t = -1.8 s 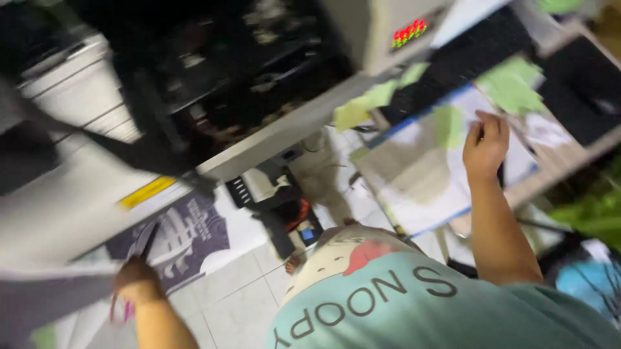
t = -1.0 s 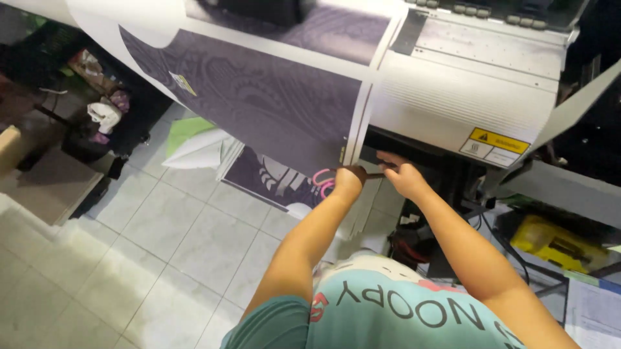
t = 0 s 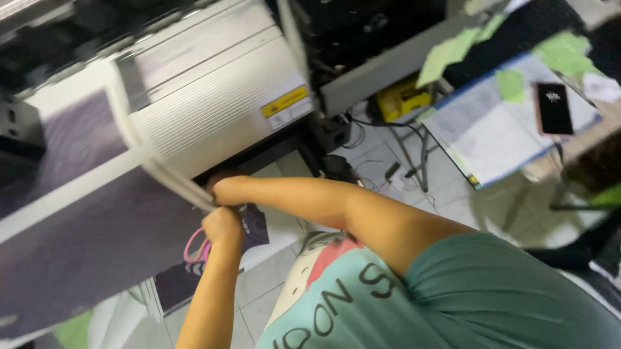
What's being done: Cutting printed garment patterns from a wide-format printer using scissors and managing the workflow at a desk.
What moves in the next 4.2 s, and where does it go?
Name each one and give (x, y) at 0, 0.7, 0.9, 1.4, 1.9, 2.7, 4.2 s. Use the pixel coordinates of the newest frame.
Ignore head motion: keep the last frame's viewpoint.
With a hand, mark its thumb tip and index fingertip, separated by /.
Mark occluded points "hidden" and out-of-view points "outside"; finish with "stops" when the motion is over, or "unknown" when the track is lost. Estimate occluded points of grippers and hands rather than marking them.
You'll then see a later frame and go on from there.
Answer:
pink-handled scissors: (212, 238) (207, 235) (212, 224) (216, 222) (211, 229) stops
purple printed garment pattern sheet: (82, 223) (78, 228) (73, 237) (93, 229) (103, 224) (96, 215) (93, 218)
left hand: (228, 213)/(228, 220) (223, 208)/(218, 210) (223, 204)/(223, 209) (223, 207)/(222, 211) (220, 212)/(219, 217) stops
right hand: (204, 203)/(211, 198) (223, 195)/(220, 187) (285, 182)/(284, 179) (334, 173)/(330, 154) (329, 176)/(334, 173) (333, 171)/(330, 155) (327, 173)/(328, 155)

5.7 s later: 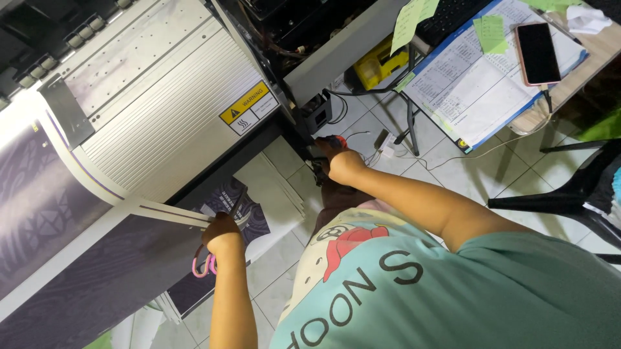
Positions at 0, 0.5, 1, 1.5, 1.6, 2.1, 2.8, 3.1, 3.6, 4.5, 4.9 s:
pink-handled scissors: (217, 238) (218, 239) (220, 239) (221, 240) (221, 240) (222, 240) (222, 238) (222, 241) (230, 236) (220, 241) (199, 214)
purple printed garment pattern sheet: (82, 247) (78, 250) (80, 251) (80, 258) (80, 253) (79, 252) (81, 257) (75, 260) (24, 310) (21, 311) (26, 317)
left hand: (222, 221)/(223, 225) (222, 222)/(223, 225) (225, 222)/(226, 225) (226, 223)/(227, 226) (226, 222)/(226, 226) (227, 224)/(226, 226) (227, 223)/(227, 225) (230, 224)/(231, 226) (233, 229)/(237, 222) (229, 228)/(230, 222) (207, 194)/(209, 194)
right hand: (319, 166)/(322, 146) (317, 165)/(322, 147) (319, 165)/(323, 147) (323, 165)/(318, 140) (323, 164)/(318, 140) (321, 164)/(320, 142) (319, 163)/(325, 145) (318, 165)/(323, 146) (321, 168)/(317, 144) (315, 169)/(312, 146) (311, 171)/(309, 148)

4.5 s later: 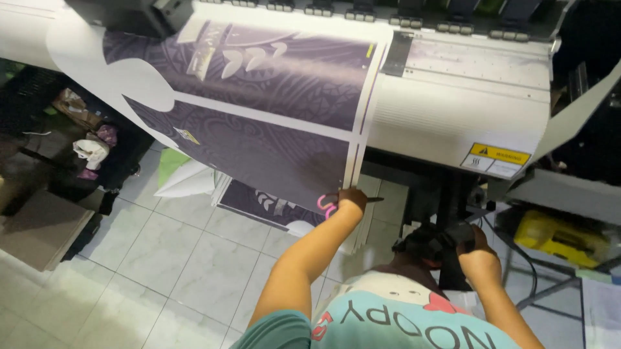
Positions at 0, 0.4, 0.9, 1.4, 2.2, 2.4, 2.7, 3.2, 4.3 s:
pink-handled scissors: (342, 204) (347, 175) (347, 172) (344, 172) (340, 179) (337, 179) (338, 180) (336, 179) (353, 173)
purple printed garment pattern sheet: (238, 111) (229, 116) (233, 110) (236, 114) (234, 114) (231, 113) (236, 109) (286, 118) (332, 107)
left hand: (358, 205)/(360, 202) (368, 171)/(366, 173) (365, 166)/(364, 168) (361, 170)/(367, 174) (358, 171)/(364, 176) (360, 171)/(357, 172) (361, 173)/(359, 176) (353, 178)/(352, 179) (363, 175)/(360, 171)
right hand: (461, 245)/(474, 229) (461, 242)/(475, 228) (461, 242)/(475, 228) (460, 243)/(474, 225) (462, 247)/(471, 220) (462, 242)/(468, 235) (461, 245)/(467, 225) (467, 239)/(465, 232) (465, 240)/(460, 234)

